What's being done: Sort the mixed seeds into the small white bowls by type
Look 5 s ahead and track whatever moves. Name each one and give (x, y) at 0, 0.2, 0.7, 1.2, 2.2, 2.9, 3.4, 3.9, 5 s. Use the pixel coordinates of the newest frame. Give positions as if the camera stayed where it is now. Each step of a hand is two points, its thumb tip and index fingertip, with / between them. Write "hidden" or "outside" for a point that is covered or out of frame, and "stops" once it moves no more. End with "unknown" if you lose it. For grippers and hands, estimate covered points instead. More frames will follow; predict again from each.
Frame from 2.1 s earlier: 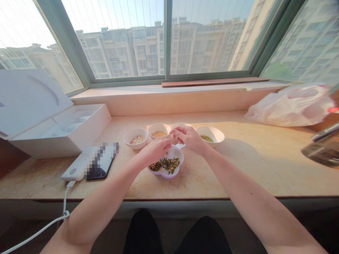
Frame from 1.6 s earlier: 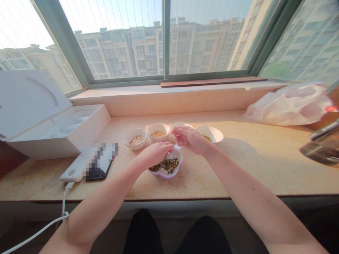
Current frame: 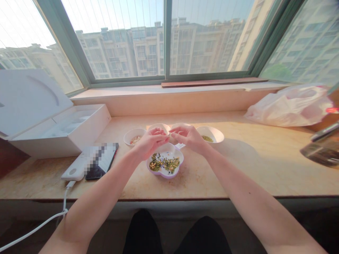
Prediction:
pinch of yellow seeds: hidden hidden hidden hidden (169, 148) (161, 128) hidden hidden hidden
pinch of black beans: hidden hidden hidden hidden hidden hidden hidden (157, 162) (165, 137)
left hand: (170, 138)/(163, 134) (169, 138)/(163, 134) (167, 146)/(168, 145) (168, 154)/(171, 159) (168, 151)/(173, 154) (159, 130)/(162, 131) (158, 134)/(160, 135) (163, 138)/(164, 141) (160, 138)/(162, 141)

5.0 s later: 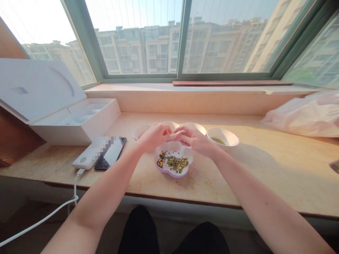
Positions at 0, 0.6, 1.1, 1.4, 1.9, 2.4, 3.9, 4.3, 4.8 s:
pinch of black beans: (174, 135) (191, 128) hidden hidden hidden hidden hidden hidden hidden
pinch of black beans: hidden hidden (178, 160) (178, 156) (178, 152) (181, 134) (191, 128) hidden hidden
left hand: (168, 136)/(170, 139) (177, 170)/(182, 162) (175, 162)/(180, 166) (175, 160)/(183, 162) (179, 156)/(181, 161) (181, 136)/(179, 138) (170, 156)/(176, 162) (171, 156)/(179, 160) (171, 150)/(184, 153)
right hand: (176, 136)/(172, 135) (193, 129)/(190, 128) (190, 129)/(187, 129) (190, 129)/(187, 129) (194, 126)/(191, 126) (182, 130)/(181, 141) (191, 128)/(189, 128) stops

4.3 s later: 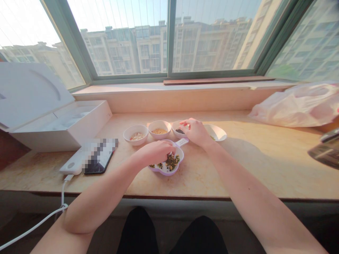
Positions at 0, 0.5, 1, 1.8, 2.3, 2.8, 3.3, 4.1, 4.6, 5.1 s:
pinch of green mung beans: hidden (167, 150) (169, 135) (190, 124) hidden hidden hidden hidden hidden hidden
pinch of green mung beans: hidden hidden hidden hidden hidden hidden (164, 143) (167, 133) (174, 127) (205, 126)
left hand: (163, 155)/(172, 158) (163, 149)/(176, 151) (166, 138)/(176, 133) (159, 162)/(167, 158) (157, 155)/(165, 159) (158, 153)/(167, 156) (163, 147)/(165, 143) (168, 135)/(162, 128) (165, 143)/(167, 140) (162, 163)/(166, 165)
right hand: (180, 127)/(179, 126) (180, 126)/(178, 125) (170, 135)/(169, 138) (191, 125)/(189, 126) unknown

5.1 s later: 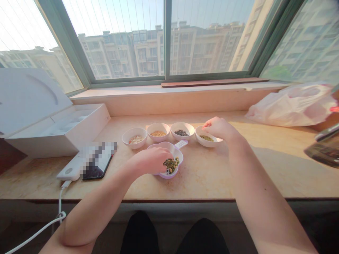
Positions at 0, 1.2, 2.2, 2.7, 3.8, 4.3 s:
pinch of black beans: hidden (172, 143) (177, 130) hidden hidden hidden
left hand: (162, 165)/(166, 168) (167, 147)/(181, 144) (171, 165)/(178, 161) unknown
right hand: (205, 132)/(203, 133) (192, 127)/(189, 127) (179, 130)/(174, 130) (181, 131)/(175, 130) (175, 135)/(171, 135) (169, 144)/(169, 146)

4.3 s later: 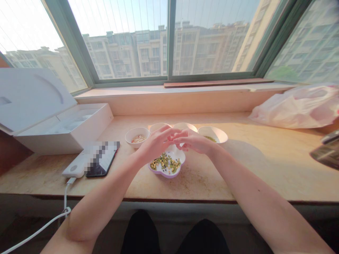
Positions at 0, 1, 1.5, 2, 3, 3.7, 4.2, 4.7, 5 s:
pinch of green mung beans: (173, 139) (188, 126) (205, 130) hidden hidden hidden hidden hidden hidden
pinch of black beans: hidden hidden hidden hidden (171, 142) (180, 131) hidden hidden hidden
pinch of green mung beans: hidden hidden hidden hidden hidden hidden hidden (173, 156) (175, 140)
left hand: (173, 139)/(181, 134) (164, 163)/(170, 158) (164, 158)/(170, 164) unknown
right hand: (172, 144)/(171, 146) (188, 127)/(189, 129) (208, 132)/(206, 133) (208, 136)/(205, 135) (170, 144)/(177, 149) (185, 132)/(179, 133) (183, 132)/(178, 132) (184, 130)/(179, 131) (178, 134)/(174, 134)

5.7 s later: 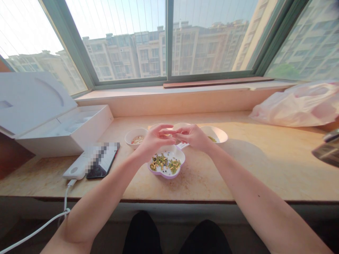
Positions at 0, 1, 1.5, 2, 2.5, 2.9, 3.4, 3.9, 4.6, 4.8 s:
pinch of green mung beans: (172, 136) (172, 136) (174, 132) (184, 125) (208, 132) hidden hidden hidden hidden hidden
pinch of mixed seeds: hidden hidden hidden hidden hidden (172, 160) (173, 153) (175, 140) (175, 142) (172, 140)
left hand: (177, 143)/(174, 128) (174, 136)/(175, 126) (167, 139)/(174, 134) (165, 151)/(173, 151) (171, 164)/(175, 164) (170, 159)/(175, 165) (170, 155)/(179, 156) (171, 143)/(177, 140) (173, 145)/(175, 145) (171, 143)/(171, 140)
right hand: (172, 136)/(170, 137) (172, 137)/(174, 143) (173, 135)/(174, 135) (183, 126)/(184, 127) (209, 135)/(209, 135) (207, 132)/(205, 133) (201, 126)/(200, 126) (172, 144)/(173, 148) (170, 148)/(177, 150) (170, 142)/(172, 144)

